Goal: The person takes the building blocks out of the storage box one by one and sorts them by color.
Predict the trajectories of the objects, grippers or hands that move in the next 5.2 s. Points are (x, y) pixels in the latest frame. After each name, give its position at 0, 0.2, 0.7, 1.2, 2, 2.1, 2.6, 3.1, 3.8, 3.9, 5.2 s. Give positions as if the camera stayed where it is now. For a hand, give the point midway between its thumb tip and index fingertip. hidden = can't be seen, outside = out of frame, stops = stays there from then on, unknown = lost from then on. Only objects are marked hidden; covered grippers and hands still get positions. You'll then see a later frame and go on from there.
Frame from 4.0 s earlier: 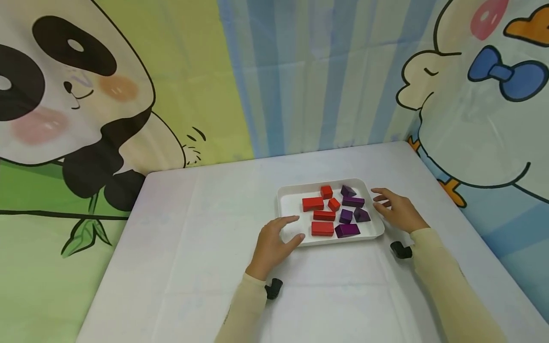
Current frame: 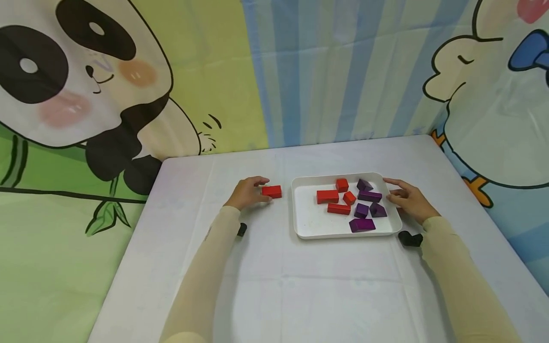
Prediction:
red arch block: (328, 196) (328, 196) (328, 196) (328, 196) (328, 196) (328, 196) (328, 196) (331, 192) (326, 175) (323, 175) (248, 185)
left hand: (268, 190) (272, 186) (292, 179) (311, 178) (329, 178) (329, 180) (328, 196) (332, 192) (326, 176) (323, 175) (247, 186)

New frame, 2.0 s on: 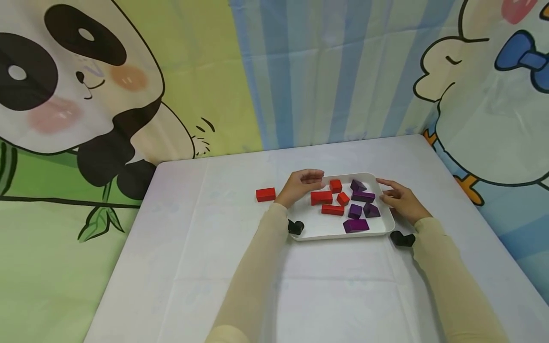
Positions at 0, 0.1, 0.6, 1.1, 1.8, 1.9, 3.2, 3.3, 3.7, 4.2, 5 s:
red arch block: (322, 197) (322, 197) (321, 197) (324, 193) (318, 176) (315, 176) (241, 187) (240, 189) (241, 195) stops
left hand: (322, 179) (322, 181) (322, 197) (326, 193) (318, 177) (315, 176) (241, 189) (240, 191) (240, 195) (239, 189) (258, 176)

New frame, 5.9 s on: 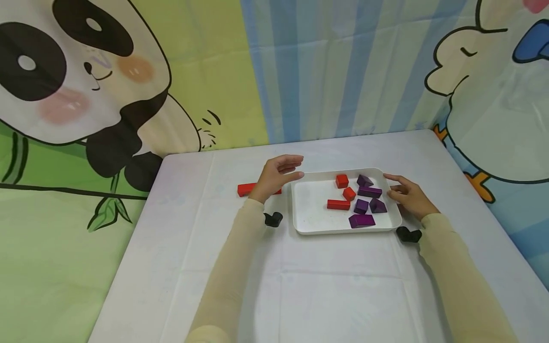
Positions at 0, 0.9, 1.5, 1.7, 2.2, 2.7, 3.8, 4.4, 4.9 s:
long thin red block: (339, 204) (339, 204) (339, 204) (339, 204) (339, 202) (342, 188) (275, 176) (235, 180) (222, 185)
left hand: (301, 166) (331, 174) (339, 195) (338, 202) (336, 203) (341, 189) (273, 179) (233, 183) (219, 188)

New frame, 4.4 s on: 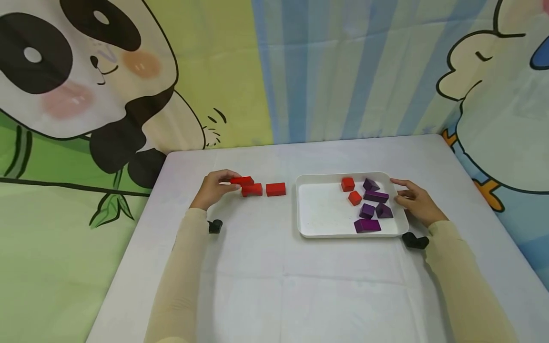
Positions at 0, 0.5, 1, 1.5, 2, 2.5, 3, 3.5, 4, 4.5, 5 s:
long thin red block: (242, 181) (228, 186) (230, 191) stops
left hand: (237, 183) (223, 187) (226, 192) (230, 182) (247, 170) (266, 167) (286, 162) (304, 161) (320, 164) (332, 170) (340, 180)

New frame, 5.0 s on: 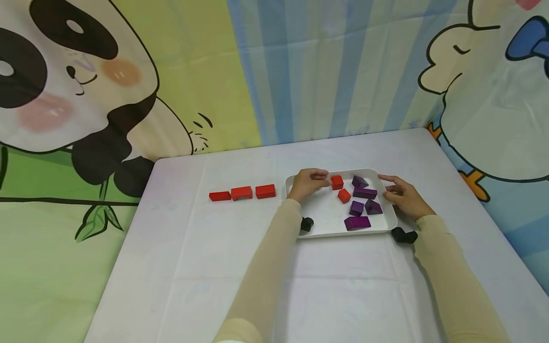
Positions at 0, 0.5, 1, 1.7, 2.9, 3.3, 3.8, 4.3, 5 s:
red cube block: (337, 182) (337, 182) (338, 180) (335, 174) (250, 184) (220, 187) (198, 190) (201, 196) (202, 197)
left hand: (328, 179) (334, 183) (335, 180) (331, 174) (245, 185) (215, 187) (193, 191) (196, 195) (193, 188)

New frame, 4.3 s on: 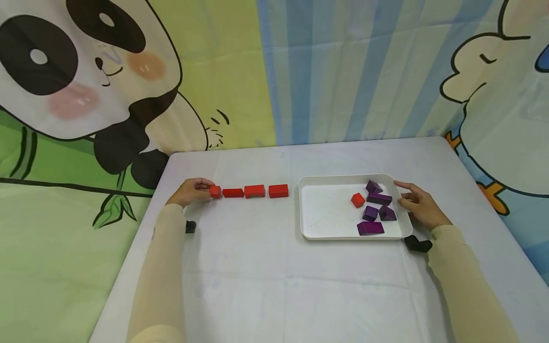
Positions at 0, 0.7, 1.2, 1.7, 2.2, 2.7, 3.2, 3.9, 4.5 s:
left hand: (210, 191) (207, 183) (224, 169) (253, 160) (287, 153) (323, 156) (348, 171) (357, 200) (356, 199)

